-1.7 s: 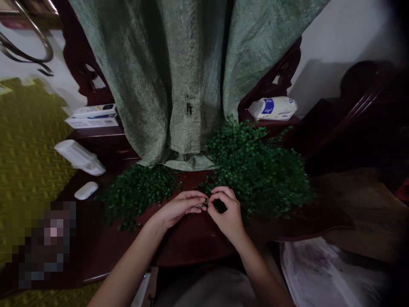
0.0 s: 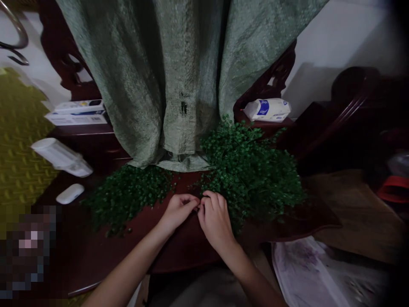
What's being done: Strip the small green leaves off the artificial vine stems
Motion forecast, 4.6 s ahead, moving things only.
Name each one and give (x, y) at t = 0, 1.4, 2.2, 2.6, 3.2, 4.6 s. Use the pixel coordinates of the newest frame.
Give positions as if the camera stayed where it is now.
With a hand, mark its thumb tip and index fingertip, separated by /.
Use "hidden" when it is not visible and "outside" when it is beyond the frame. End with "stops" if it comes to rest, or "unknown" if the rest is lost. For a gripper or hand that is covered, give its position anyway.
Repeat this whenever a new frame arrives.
green artificial vine sprig: (208, 198) (207, 202) (213, 204) (214, 204) (213, 204) (208, 201)
left hand: (199, 200)/(202, 205) (166, 181)/(170, 181) (204, 203)/(209, 195) (205, 202)/(208, 200) (202, 202)/(204, 200) (197, 206)/(193, 214)
right hand: (204, 205)/(200, 204) (204, 207)/(200, 207) (211, 204)/(208, 205) (213, 204)/(210, 201) (210, 203)/(205, 201) (203, 210)/(198, 205)

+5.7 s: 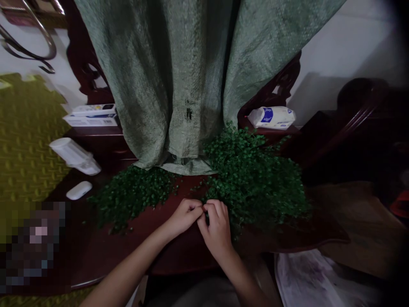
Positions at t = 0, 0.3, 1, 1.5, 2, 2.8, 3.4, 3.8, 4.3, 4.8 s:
green artificial vine sprig: (211, 206) (209, 205) (207, 205) (205, 206) (210, 205) (212, 207) (216, 213) (217, 216) (218, 217) (217, 222)
left hand: (201, 210)/(195, 219) (199, 211)/(193, 219) (198, 205)/(196, 213) (165, 178)/(165, 178) (165, 181)/(168, 177) (193, 194)/(200, 193) (193, 191)/(197, 191) (195, 194)/(197, 195) (195, 193)/(195, 197) (191, 201)/(190, 207)
right hand: (205, 214)/(202, 213) (202, 215)/(199, 213) (203, 212)/(202, 215) (203, 208)/(202, 211) (209, 206)/(207, 209) (218, 203)/(216, 205) (197, 193)/(191, 188) (200, 191)/(196, 194) (198, 193)/(195, 197) (196, 201)/(193, 203)

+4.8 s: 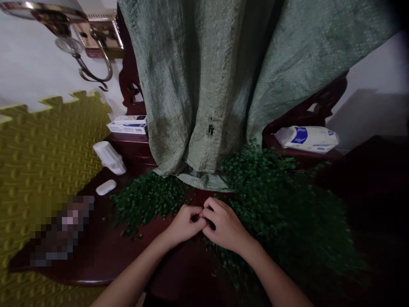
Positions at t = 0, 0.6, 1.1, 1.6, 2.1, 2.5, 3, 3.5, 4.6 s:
green artificial vine sprig: (229, 252) (227, 255) (227, 251) (226, 252) (226, 252) (225, 252) (224, 257) (227, 260) (226, 253)
left hand: (202, 220)/(200, 226) (202, 222)/(197, 229) (200, 211)/(202, 216) (182, 191)/(183, 190) (169, 184)/(171, 186) (171, 187)/(171, 185) (181, 191)/(183, 187) (199, 212)/(212, 204) (204, 208)/(206, 213)
right hand: (207, 221)/(204, 222) (206, 225)/(200, 225) (209, 216)/(204, 218) (207, 214)/(205, 220) (207, 214)/(205, 220) (205, 216)/(202, 217) (205, 220)/(197, 222) (201, 230)/(200, 238) (209, 209)/(204, 210)

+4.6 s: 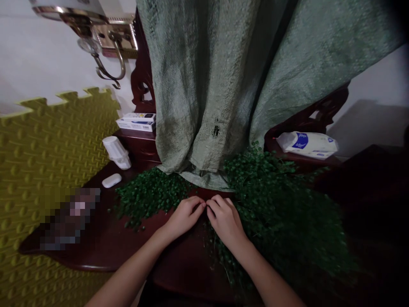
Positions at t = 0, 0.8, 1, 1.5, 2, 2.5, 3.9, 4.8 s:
left hand: (205, 205)/(207, 209) (202, 209)/(202, 215) (204, 210)/(199, 219) (205, 213)/(198, 221) (202, 206)/(202, 210) (198, 199)/(201, 198) (188, 191)/(191, 185) (203, 233)/(208, 234)
right hand: (210, 206)/(205, 206) (208, 212)/(204, 213) (207, 214)/(203, 214) (206, 217)/(203, 218) (208, 210)/(205, 213) (209, 205)/(207, 207) (212, 206)/(208, 199) (213, 204)/(208, 199)

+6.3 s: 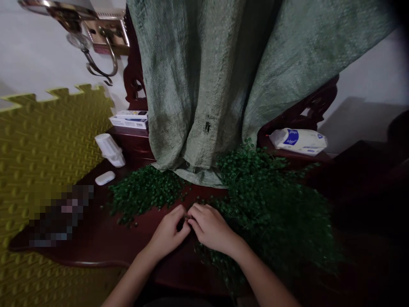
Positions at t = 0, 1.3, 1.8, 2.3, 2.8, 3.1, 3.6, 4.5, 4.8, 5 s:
green artificial vine sprig: (216, 252) (215, 243) (214, 241) (211, 235) (212, 239) (213, 238) (213, 241) (211, 251) (210, 252) (210, 245)
left hand: (187, 219)/(186, 226) (187, 227)/(193, 224) (195, 236)/(197, 240) (186, 217)/(187, 217) (186, 218)/(188, 215) (189, 222)/(188, 212) (191, 220)/(194, 216) (189, 220)/(187, 233) (181, 214)/(180, 227) (179, 208)/(182, 209)
right hand: (192, 220)/(190, 222) (203, 198)/(200, 198) (207, 196)/(202, 188) (198, 208)/(195, 202) (193, 214)/(189, 217) (196, 209)/(192, 213) (192, 213)/(190, 214) (187, 221)/(189, 225) (186, 219)/(188, 223) (189, 210)/(189, 216)

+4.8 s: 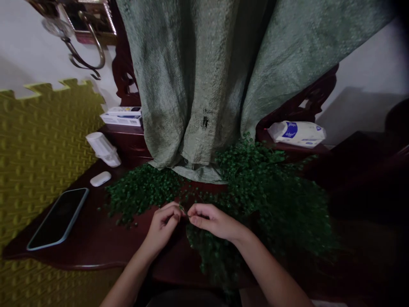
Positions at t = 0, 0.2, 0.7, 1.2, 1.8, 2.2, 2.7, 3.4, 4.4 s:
green artificial vine sprig: (213, 249) (213, 242) (212, 241) (214, 238) (211, 236) (211, 238) (214, 241) (213, 238) (213, 235)
left hand: (182, 212)/(181, 225) (179, 206)/(183, 206) (166, 199)/(167, 192) (192, 227)/(190, 226) (186, 216)/(192, 216) (187, 217)/(190, 217) (188, 220)/(190, 224) (172, 204)/(172, 200) (191, 226)/(196, 222)
right hand: (187, 218)/(189, 221) (190, 208)/(190, 214) (191, 205)/(191, 207) (195, 212)/(192, 203) (193, 218)/(194, 212) (191, 220)/(194, 217) (193, 222)/(195, 227) (193, 209)/(195, 214) (191, 208)/(190, 204)

